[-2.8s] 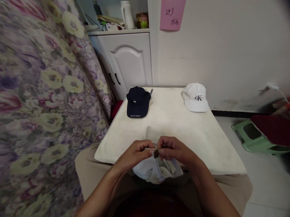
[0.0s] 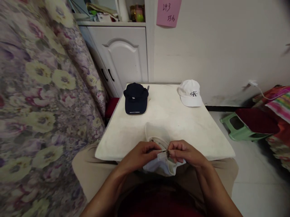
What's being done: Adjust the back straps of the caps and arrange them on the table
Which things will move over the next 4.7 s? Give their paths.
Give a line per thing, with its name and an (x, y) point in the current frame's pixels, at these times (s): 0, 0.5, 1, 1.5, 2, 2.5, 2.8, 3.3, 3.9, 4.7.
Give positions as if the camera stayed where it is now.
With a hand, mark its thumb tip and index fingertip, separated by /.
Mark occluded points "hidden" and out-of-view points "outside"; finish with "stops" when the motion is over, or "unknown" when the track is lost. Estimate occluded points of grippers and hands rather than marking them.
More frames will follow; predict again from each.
light blue baseball cap: (161, 158) (160, 157) (160, 157) (161, 156) (162, 157) (162, 157) (161, 157) (162, 156) (164, 154) (168, 154)
left hand: (162, 151)/(163, 157) (164, 153)/(161, 159) (163, 155)/(159, 159) (161, 147)/(161, 157) (160, 145)/(160, 155) (161, 144)/(161, 154) (161, 143)/(161, 154) (161, 143)/(161, 152) (168, 157)/(165, 158) (172, 151)/(171, 146)
right hand: (169, 153)/(171, 157) (168, 154)/(169, 157) (170, 155)/(171, 158) (169, 156)/(171, 157) (168, 156)/(166, 160) (166, 155)/(165, 157) (165, 155)/(165, 157) (174, 153)/(171, 153) (181, 160)/(174, 151) (185, 149)/(180, 137)

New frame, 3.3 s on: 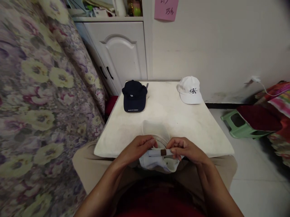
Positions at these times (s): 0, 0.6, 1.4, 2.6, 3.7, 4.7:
light blue baseball cap: (159, 153) (160, 152) (164, 151) (168, 152) (168, 153) (166, 154)
left hand: (157, 140)/(157, 149) (164, 154)/(161, 156) (167, 149)/(168, 143) (175, 147)/(172, 143) (167, 148)/(169, 137) (165, 148)/(163, 149)
right hand: (170, 151)/(168, 151) (177, 157)/(171, 149) (181, 147)/(177, 134) (172, 149)/(171, 146) (169, 146)/(170, 144) (168, 147)/(168, 144)

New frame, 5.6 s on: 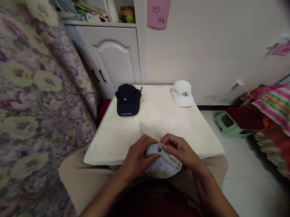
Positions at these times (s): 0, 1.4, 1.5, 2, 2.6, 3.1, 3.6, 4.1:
left hand: (158, 155)/(160, 143) (159, 152)/(158, 143) (159, 151)/(157, 143) (159, 151)/(158, 144) (161, 153)/(159, 146) (161, 157)/(160, 149) (158, 151)/(156, 155) (163, 154)/(154, 162)
right hand: (162, 147)/(163, 148) (165, 145)/(165, 148) (165, 145)/(164, 148) (162, 147)/(161, 149) (162, 147)/(162, 149) (164, 153)/(164, 153) (163, 155)/(165, 152) (165, 157)/(162, 149)

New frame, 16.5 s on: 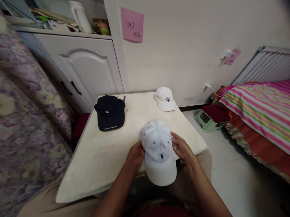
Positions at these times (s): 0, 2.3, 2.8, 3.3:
light blue baseball cap: (158, 152) (162, 152) stops
left hand: (146, 140)/(148, 138) (153, 146)/(153, 141) (153, 140)/(155, 140) (151, 144)/(151, 140)
right hand: (170, 139)/(170, 132) (177, 134)/(164, 133) (179, 133)/(166, 132) (172, 138)/(166, 135)

